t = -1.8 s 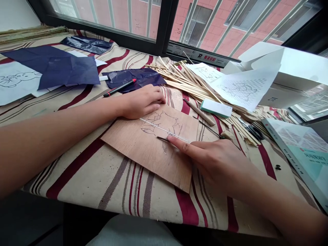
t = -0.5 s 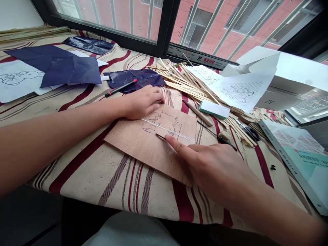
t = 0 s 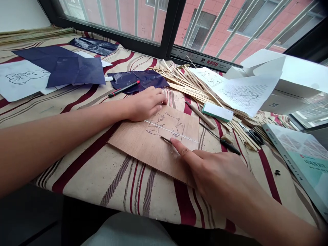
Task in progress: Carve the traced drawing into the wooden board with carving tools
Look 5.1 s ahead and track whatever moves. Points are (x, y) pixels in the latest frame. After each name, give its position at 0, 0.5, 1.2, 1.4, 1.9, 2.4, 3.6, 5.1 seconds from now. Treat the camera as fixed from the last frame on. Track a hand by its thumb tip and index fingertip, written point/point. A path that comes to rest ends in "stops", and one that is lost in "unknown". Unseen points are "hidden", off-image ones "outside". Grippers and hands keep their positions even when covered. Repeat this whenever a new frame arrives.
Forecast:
slim carving knife: (168, 141) (165, 139) (167, 140) (171, 140) (175, 140) (172, 141) (165, 139) (204, 122)
left hand: (161, 107)/(164, 107) (160, 107)/(163, 106) (160, 107)/(163, 107) (160, 107)/(162, 107) (160, 107)/(162, 107) (160, 107)/(163, 107) (159, 106)/(163, 106) (155, 103)/(156, 104)
right hand: (197, 162)/(171, 139) (194, 161)/(169, 138) (200, 159)/(171, 138) (204, 149)/(175, 138) (199, 145)/(174, 136) (200, 145)/(173, 137) (191, 155)/(167, 137) (214, 112)/(206, 112)

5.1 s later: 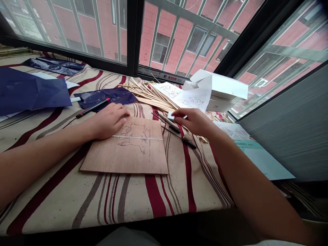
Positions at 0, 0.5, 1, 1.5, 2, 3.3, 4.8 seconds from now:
wooden board with traced drawing: (127, 146) (127, 146) (136, 145) (142, 146) (141, 146) (139, 143) (140, 135)
wooden-handled carving chisel: (167, 120) (167, 120) (167, 119) (169, 103) (153, 115) (172, 115) (152, 108)
left hand: (126, 119)/(129, 118) (126, 118)/(128, 118) (128, 120)/(127, 119) (131, 123)/(126, 119) (137, 127)/(142, 124) (129, 128)/(132, 120) (130, 118)/(135, 115)
right hand: (174, 120)/(170, 120) (178, 132)/(176, 128) (174, 122)/(170, 119) (169, 74)/(171, 93) (146, 86)/(153, 104) (169, 120)/(176, 120) (143, 82)/(147, 99)

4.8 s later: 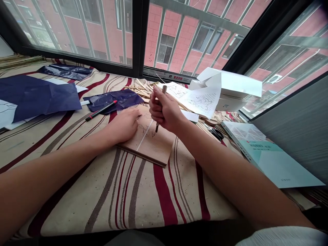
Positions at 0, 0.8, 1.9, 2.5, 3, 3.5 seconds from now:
right hand: (150, 82)/(155, 100) (154, 87)/(158, 100) (145, 87)/(152, 100) (152, 84)/(159, 99) stops

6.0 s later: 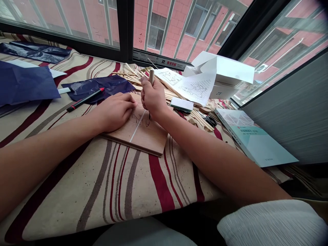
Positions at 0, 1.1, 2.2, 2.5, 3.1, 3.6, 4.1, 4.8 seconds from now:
wooden-handled carving chisel: (151, 94) (160, 89) (153, 94) (152, 95) (139, 98) (145, 96) (150, 95) (148, 95)
left hand: (133, 109)/(135, 112) (147, 123)/(151, 119) (132, 109)/(135, 108) (132, 109)/(134, 108) (127, 109)/(135, 112) (130, 108)/(135, 111) stops
right hand: (135, 71)/(140, 86) (156, 58)/(159, 81) (141, 63)/(149, 84) (140, 61)/(149, 86) (117, 85)/(135, 96) (129, 75)/(141, 91) (140, 73)/(147, 88) (134, 75)/(145, 89)

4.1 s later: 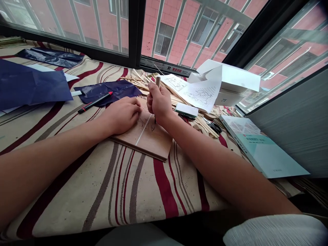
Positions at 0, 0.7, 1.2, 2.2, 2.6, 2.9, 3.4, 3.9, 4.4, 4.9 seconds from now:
right hand: (148, 80)/(154, 94) (143, 82)/(152, 95) (151, 80)/(162, 95) (138, 77)/(152, 96) (140, 74)/(151, 94) (140, 77)/(153, 99) (146, 78)/(154, 96) (140, 87)/(155, 101) (143, 76)/(157, 96) unknown

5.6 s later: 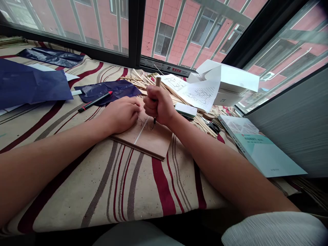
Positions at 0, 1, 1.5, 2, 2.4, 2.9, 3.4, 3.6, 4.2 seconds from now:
wooden-handled carving chisel: (156, 100) (159, 103) (158, 100) (148, 99) (155, 100) (157, 99) (157, 99) (156, 100) (152, 100)
right hand: (140, 83)/(153, 97) (155, 80)/(160, 95) (150, 77)/(158, 95) (134, 83)/(146, 96) (144, 80)/(152, 97) (148, 84)/(159, 97) (146, 73)/(158, 95) (147, 72)/(156, 95) (138, 83)/(151, 99)

